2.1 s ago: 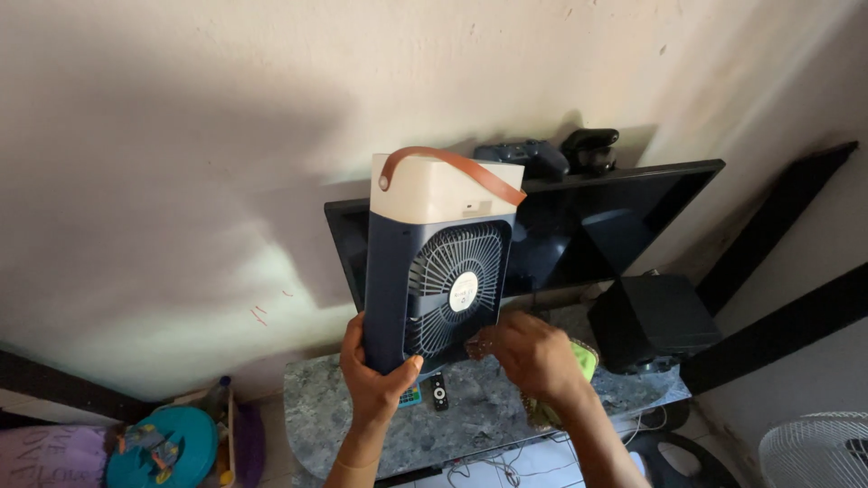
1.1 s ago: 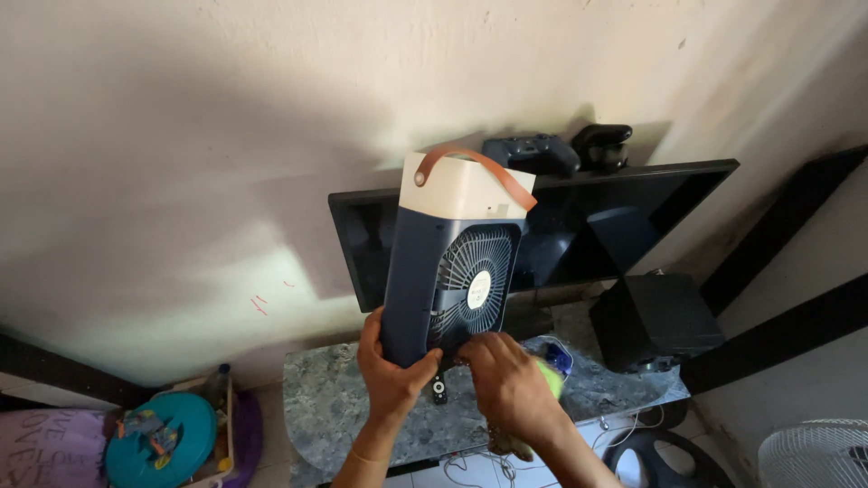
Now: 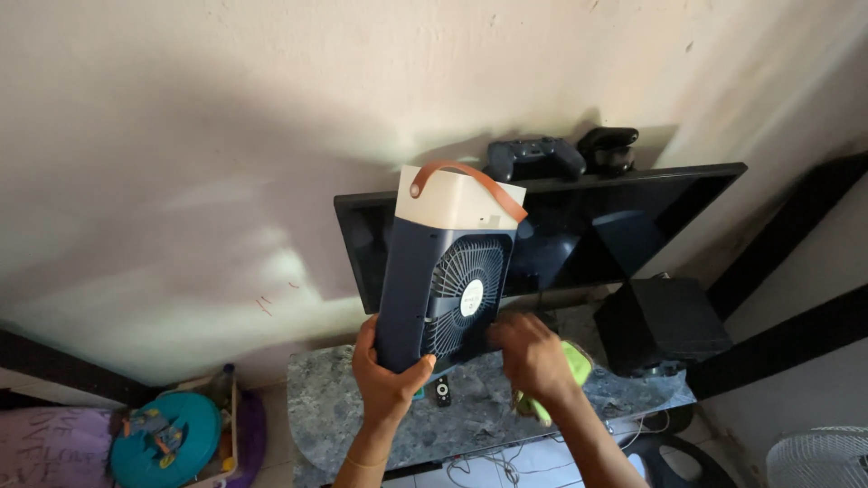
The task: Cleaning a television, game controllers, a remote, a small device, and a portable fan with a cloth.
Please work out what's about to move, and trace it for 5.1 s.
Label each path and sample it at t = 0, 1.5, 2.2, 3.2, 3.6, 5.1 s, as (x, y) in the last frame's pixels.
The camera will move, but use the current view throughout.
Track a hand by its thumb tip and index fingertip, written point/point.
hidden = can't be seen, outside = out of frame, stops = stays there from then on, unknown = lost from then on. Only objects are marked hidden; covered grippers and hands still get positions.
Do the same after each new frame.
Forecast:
navy and white portable fan with brown strap: (449, 271) (439, 265) (458, 255) (487, 295) (506, 343) (459, 369)
green cloth: (563, 377) (599, 334) (537, 348) (546, 378) (569, 403) (552, 368)
left hand: (428, 354)/(399, 318) (397, 357)/(399, 320) (466, 368)/(430, 321) (445, 392)/(428, 326) (433, 419)/(428, 352) (443, 408)/(408, 341)
right hand: (507, 348)/(492, 334) (653, 314)/(647, 307) (591, 298)/(566, 276) (564, 320)/(543, 310) (594, 318)/(568, 305) (570, 343)/(563, 333)

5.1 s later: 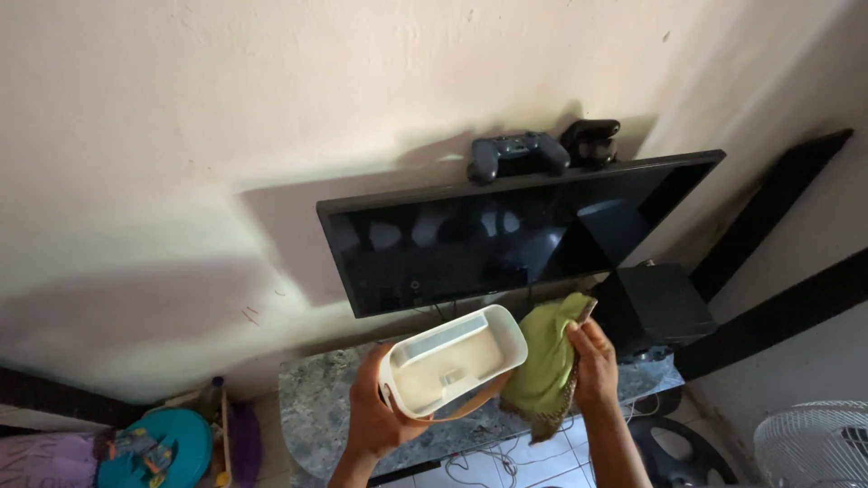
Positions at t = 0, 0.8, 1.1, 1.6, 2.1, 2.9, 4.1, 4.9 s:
navy and white portable fan with brown strap: (454, 369) (479, 375) (471, 370) (461, 377) (443, 403) (461, 375) (481, 351) (421, 385)
green cloth: (545, 359) (502, 430) (495, 435) (499, 305) (507, 353) (555, 396) (499, 450) (447, 484)
left hand: (440, 409)/(401, 344) (471, 419)/(434, 354) (459, 410)/(426, 347) (456, 415)/(428, 361) (468, 410)/(446, 378) (429, 418)/(404, 345) (462, 394)/(423, 338) (400, 433)/(378, 374)
right hand: (562, 333)/(555, 324) (527, 363)/(517, 347) (514, 374)/(502, 372) (533, 312)/(525, 310) (467, 361)/(459, 346) (558, 337)/(549, 343) (542, 365)/(521, 351) (492, 395)/(474, 379)

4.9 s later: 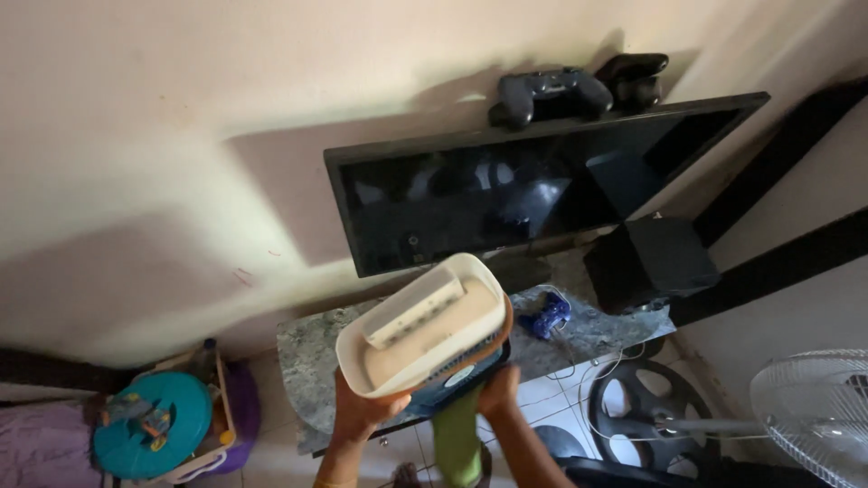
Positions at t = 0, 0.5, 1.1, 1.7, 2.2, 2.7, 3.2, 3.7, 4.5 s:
navy and white portable fan with brown strap: (431, 346) (418, 358) (356, 357) (320, 353) (328, 349) (351, 366) (367, 362) (353, 351) (329, 339)
green cloth: (458, 438) (453, 446) (435, 422) hidden hidden (485, 407) (412, 428) (422, 380) (387, 320)
left hand: (417, 395)/(389, 336) (399, 405)/(375, 341) (350, 396)/(313, 357) (345, 377)/(301, 367) (349, 380)/(309, 367) (368, 414)/(332, 396) (367, 378)/(375, 387) (324, 339)/(323, 328) (288, 360)/(289, 361)
right hand: (500, 352)/(482, 336) (504, 368)/(474, 358) (462, 419)/(455, 417) unknown

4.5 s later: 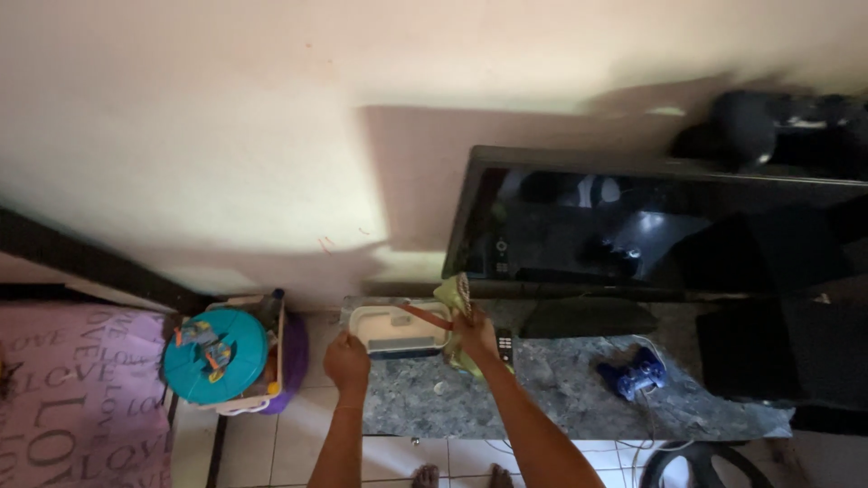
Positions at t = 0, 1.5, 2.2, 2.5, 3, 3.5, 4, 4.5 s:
navy and white portable fan with brown strap: (401, 332) (427, 321) stops
green cloth: (458, 325) (629, 351) (608, 337) (554, 335) (636, 354) (575, 350) (555, 336) (603, 343)
long black speaker: (587, 319) (574, 315) (571, 332) (586, 329) (571, 334) (560, 333) (592, 335) (563, 331)
left hand: (351, 335)/(351, 334) (528, 352)/(514, 329) (523, 358)/(514, 336) (516, 358)/(511, 343) (523, 360)/(512, 346) (523, 358)/(509, 345) (503, 355)/(503, 355) (522, 365)/(504, 344)
right hand: (455, 312)/(459, 307) (617, 370)/(623, 358) (591, 325)/(604, 315) (524, 343)/(526, 323) (597, 333)/(612, 321) (558, 337)/(564, 327) (519, 356)/(525, 333) (620, 320)/(640, 314)

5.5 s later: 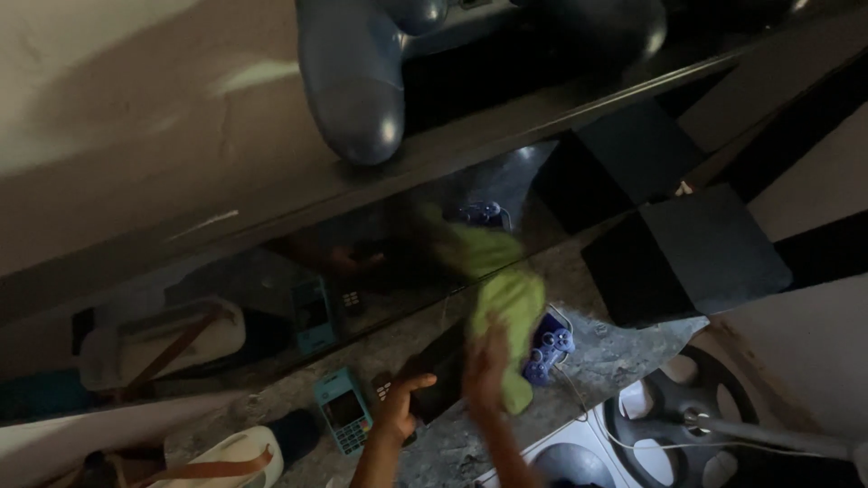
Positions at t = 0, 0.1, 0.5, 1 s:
green cloth: (510, 319) (466, 352) (473, 335) (498, 303)
long black speaker: (458, 355) (497, 327) (462, 355) (460, 359)
right hand: (477, 346)/(489, 326) (435, 389)/(451, 360) (474, 365)/(482, 340) (493, 340)/(499, 326)

